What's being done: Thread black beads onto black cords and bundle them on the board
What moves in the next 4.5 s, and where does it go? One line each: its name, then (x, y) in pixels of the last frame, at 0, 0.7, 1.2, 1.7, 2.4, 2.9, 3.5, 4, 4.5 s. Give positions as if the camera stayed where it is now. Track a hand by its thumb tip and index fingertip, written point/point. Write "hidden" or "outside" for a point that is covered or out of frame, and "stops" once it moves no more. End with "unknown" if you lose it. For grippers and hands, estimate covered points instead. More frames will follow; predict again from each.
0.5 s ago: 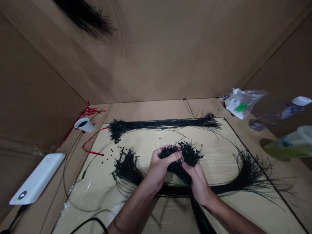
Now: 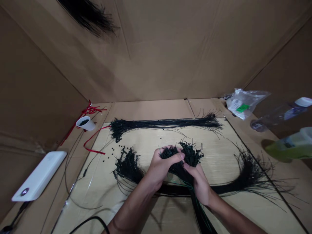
right hand: (185, 163)/(178, 153) (186, 159)/(180, 155) (190, 162)/(181, 156) (186, 161)/(181, 153) (186, 158)/(178, 156) (187, 158)/(179, 155) (189, 159)/(182, 158) (184, 161)/(180, 163) (187, 161)/(182, 159)

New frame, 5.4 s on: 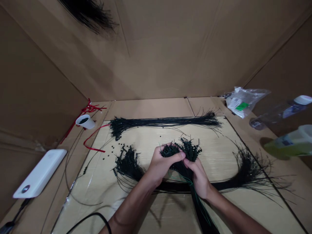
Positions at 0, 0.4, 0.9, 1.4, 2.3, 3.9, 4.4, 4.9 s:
left hand: (186, 154)/(180, 151) (185, 153)/(179, 151) (184, 150)/(180, 151) (184, 152)/(178, 149) (186, 153)/(181, 150) (193, 164)/(183, 155) (190, 161)/(182, 155) (186, 155)/(180, 151)
right hand: (186, 159)/(180, 156) (187, 158)/(186, 166) (185, 156)/(186, 167) (185, 158)/(180, 153) (185, 157)/(180, 157) (188, 161)/(181, 161) unknown

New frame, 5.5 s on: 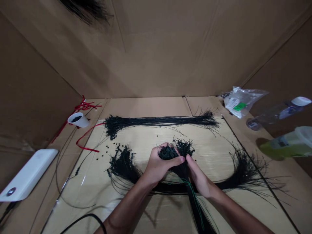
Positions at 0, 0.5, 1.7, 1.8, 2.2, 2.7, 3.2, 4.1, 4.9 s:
left hand: (187, 159)/(177, 155) (184, 157)/(179, 152) (183, 153)/(175, 154) (183, 153)/(176, 153) (183, 153)/(176, 151) (180, 151)/(175, 154) (179, 152)/(175, 152) (186, 157)/(176, 155) (182, 159)/(179, 155)

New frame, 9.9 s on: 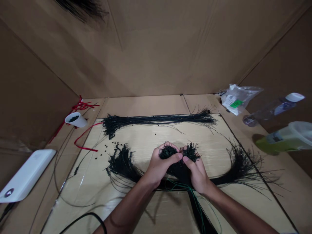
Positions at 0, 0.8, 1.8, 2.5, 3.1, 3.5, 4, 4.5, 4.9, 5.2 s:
right hand: (184, 156)/(175, 155) (181, 157)/(175, 159) (185, 157)/(177, 155) (185, 157)/(181, 162) (180, 158)/(180, 166) (183, 157)/(183, 166) (180, 157)/(177, 161) (178, 158)/(176, 161) (182, 157)/(180, 162) (183, 154)/(180, 158)

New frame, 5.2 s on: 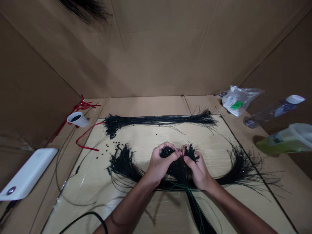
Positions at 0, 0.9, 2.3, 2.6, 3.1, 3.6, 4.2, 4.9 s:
right hand: (184, 154)/(180, 158) (183, 156)/(183, 163) (179, 163)/(180, 163) (183, 156)/(186, 164) (183, 155)/(186, 160) (180, 155)/(184, 159) (177, 160)/(183, 161) (184, 156)/(182, 156)

